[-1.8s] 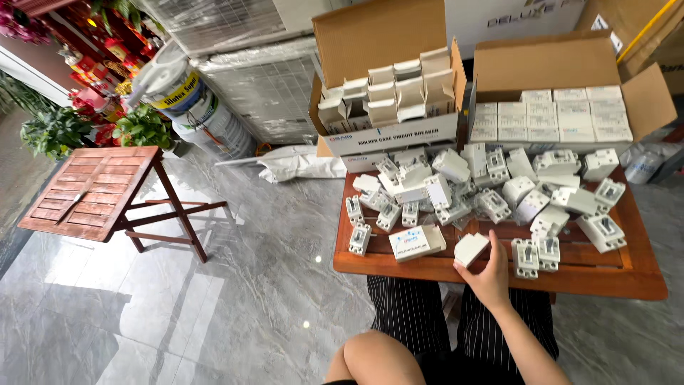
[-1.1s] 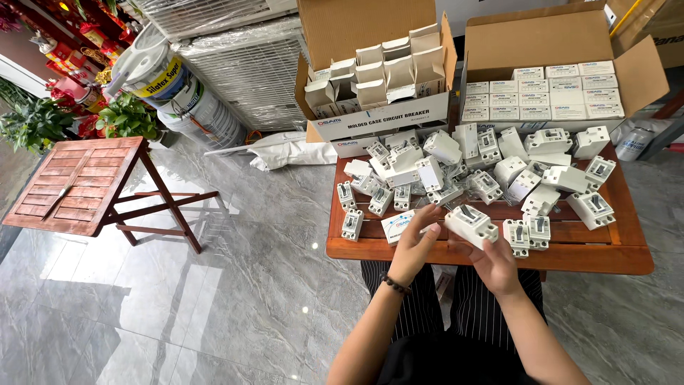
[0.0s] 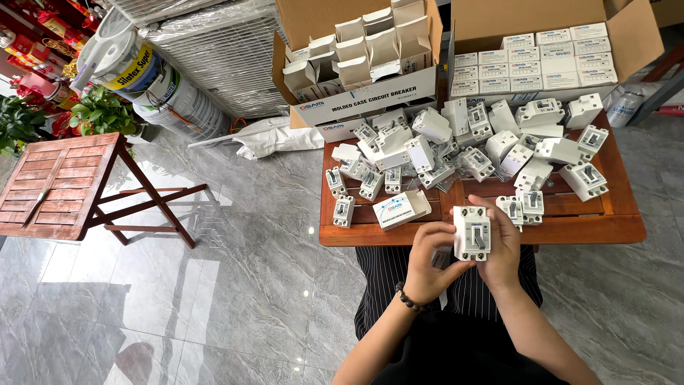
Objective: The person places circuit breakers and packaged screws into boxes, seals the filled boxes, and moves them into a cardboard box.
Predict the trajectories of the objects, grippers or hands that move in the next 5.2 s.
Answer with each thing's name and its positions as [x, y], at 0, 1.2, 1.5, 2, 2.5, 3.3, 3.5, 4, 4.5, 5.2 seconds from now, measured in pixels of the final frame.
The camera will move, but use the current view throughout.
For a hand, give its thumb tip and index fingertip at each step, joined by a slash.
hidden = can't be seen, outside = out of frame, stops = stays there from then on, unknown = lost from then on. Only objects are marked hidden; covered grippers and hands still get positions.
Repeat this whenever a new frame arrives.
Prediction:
white circuit breaker: [471, 233] [455, 229] [450, 231] [452, 231] [462, 228] [470, 238] [469, 237] [451, 227] [448, 224] [456, 229]
left hand: [474, 261]/[454, 236] [446, 245]/[426, 217] [467, 243]/[439, 216] [442, 231]/[445, 212] [454, 245]/[442, 213] [459, 250]/[455, 222] [460, 251]/[455, 224] [435, 236]/[427, 206] [425, 234]/[423, 212] [459, 252]/[455, 232]
right hand: [492, 212]/[473, 200] [485, 224]/[470, 204] [471, 227]/[465, 209] [472, 230]/[468, 212] [489, 219]/[473, 205] [454, 232]/[472, 224] [471, 228]/[473, 226] [461, 251]/[475, 214] [471, 239]/[472, 216] [464, 245]/[455, 209]

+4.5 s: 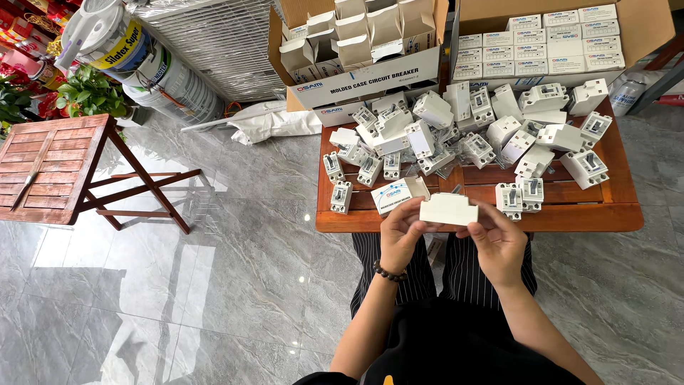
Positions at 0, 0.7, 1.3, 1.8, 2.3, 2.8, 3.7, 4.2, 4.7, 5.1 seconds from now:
white circuit breaker: [448, 210] [456, 215] [464, 218] [465, 224] [390, 194] [378, 193] [408, 195] stops
small white product box: [398, 196] [398, 196] [398, 196] [398, 196] [412, 191] [410, 187] [415, 192] stops
left hand: [425, 220]/[423, 198] [459, 238]/[456, 217] [442, 244]/[444, 218] [457, 246]/[447, 208] [386, 208]/[375, 192] [373, 204]/[363, 187] [411, 210]/[409, 180] [415, 208]/[414, 179] [412, 207]/[413, 186] [413, 206]/[414, 190]
right hand: [471, 225]/[472, 201] [463, 231]/[455, 195] [444, 247]/[479, 198] [436, 240]/[490, 213] [411, 202]/[423, 191] [411, 194]/[416, 190] [420, 210]/[422, 202] stops

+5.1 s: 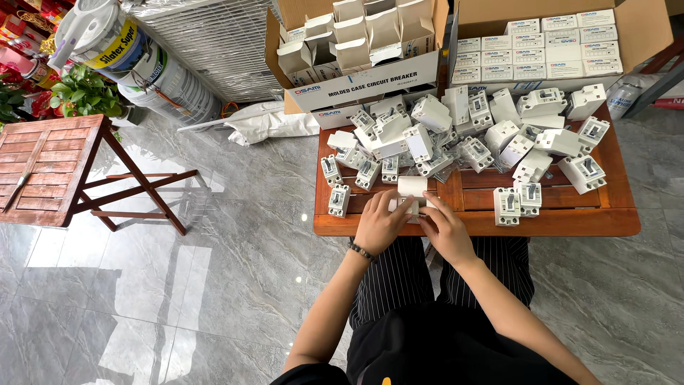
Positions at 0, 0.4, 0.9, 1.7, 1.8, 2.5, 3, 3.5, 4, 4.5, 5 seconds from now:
small clear bag of screws: hidden hidden hidden [476, 178] [472, 201] [451, 230] [437, 218] [439, 220] [440, 219] [436, 225] [456, 226]
left hand: [411, 213]/[412, 197] [398, 209]/[402, 192] [386, 220]/[379, 201] [393, 223]/[394, 211] [410, 224]/[414, 212] [444, 228]/[443, 228] [431, 222]/[430, 220] [447, 231]/[441, 227] [439, 223]/[442, 231] [443, 227]/[441, 220] [448, 242]/[460, 224]
right hand: [418, 218]/[420, 213] [409, 211]/[410, 207] [468, 156]/[473, 142] [493, 172]/[487, 175] [485, 187]/[478, 191] [457, 227]/[454, 211] [452, 233]/[450, 232] [453, 236]/[454, 233] [454, 234]/[453, 231] [453, 232]/[454, 226] [472, 224]/[457, 208]

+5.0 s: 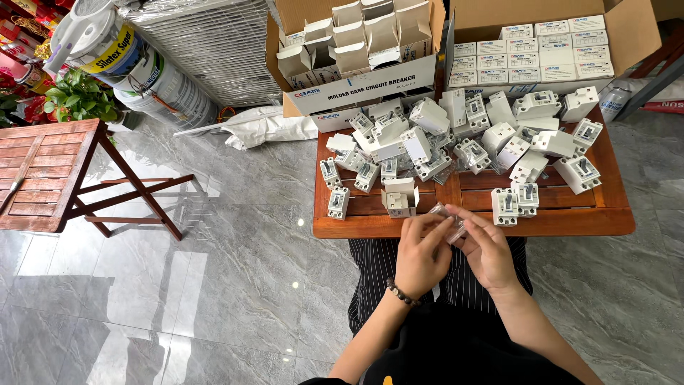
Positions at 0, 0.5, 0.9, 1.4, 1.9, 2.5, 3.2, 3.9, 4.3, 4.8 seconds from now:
small clear bag of screws: [449, 222] [445, 232] [449, 233] [452, 226] [433, 217] [443, 229] [440, 232] [398, 208] [406, 196] [399, 199]
left hand: [441, 237]/[452, 219] [433, 224]/[432, 212] [442, 236]/[440, 226] [447, 233]/[446, 231] [437, 225]/[432, 227] [438, 226]/[434, 220] [433, 228]/[430, 225] [400, 205]/[396, 203] [409, 202]/[405, 202] [411, 217]/[407, 207]
right hand: [464, 220]/[450, 206] [452, 228]/[451, 206] [451, 229]/[462, 195] [450, 232]/[471, 192] [446, 231]/[446, 220] [452, 231]/[455, 212] [443, 234]/[446, 222] [417, 205]/[423, 197] [414, 196]/[418, 191] [415, 198]/[417, 190]

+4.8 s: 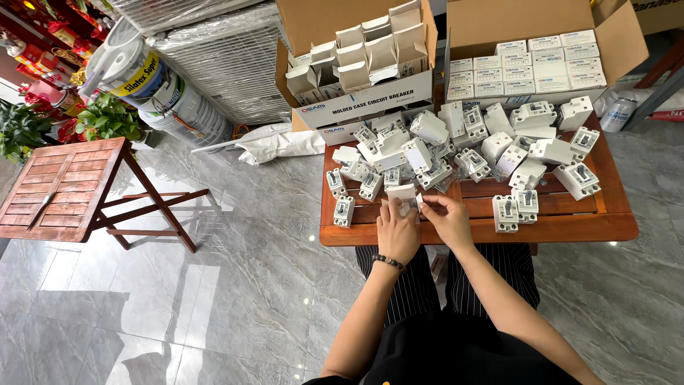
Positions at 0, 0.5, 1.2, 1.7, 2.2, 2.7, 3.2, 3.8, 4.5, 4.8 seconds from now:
left hand: [417, 225]/[414, 215] [421, 228]/[414, 206] [416, 222]/[413, 204] [420, 231]/[412, 196] [397, 216]/[382, 198] [398, 211]/[385, 189] [400, 213]/[403, 202] [411, 215]/[408, 206] [408, 224]/[393, 199] [406, 224]/[400, 201]
right hand: [420, 205]/[422, 198] [419, 205]/[421, 200] [422, 205]/[422, 201] [415, 205]/[417, 201] [413, 204]/[412, 203] [413, 205]/[412, 185] [416, 210]/[411, 197] [421, 203]/[416, 196] [402, 219]/[403, 195] [403, 224]/[410, 199]

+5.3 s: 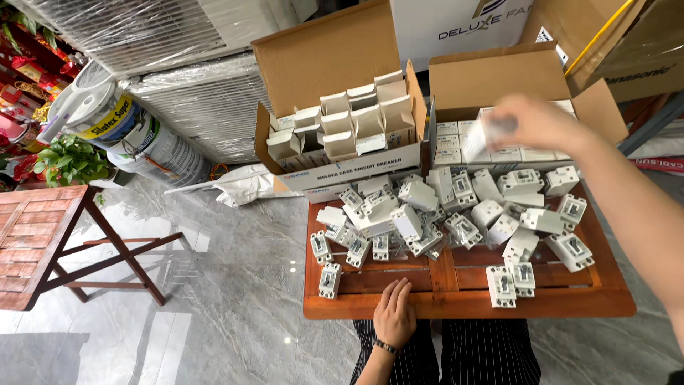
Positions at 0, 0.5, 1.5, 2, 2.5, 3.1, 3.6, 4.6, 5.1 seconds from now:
small white product box: [486, 134] [459, 98] [471, 119] stops
small white product box: [371, 144] [371, 144] [371, 144] [377, 147] [372, 139] [405, 214] [436, 293] [408, 282] [412, 266]
left hand: [403, 304]/[410, 283] [403, 304]/[411, 288] [407, 305]/[414, 296] [415, 306]/[419, 296] [414, 305]/[418, 297] [409, 308]/[414, 296] [432, 307]/[421, 278] [409, 296]/[392, 266] [416, 281]/[395, 259]
right hand: [484, 152]/[480, 127] [463, 102]/[460, 77] [465, 110]/[469, 100] [380, 147]/[380, 138] [385, 126]/[387, 115] [434, 202]/[430, 188] [440, 296]/[440, 277] [492, 301]/[525, 302] [488, 303]/[514, 303]

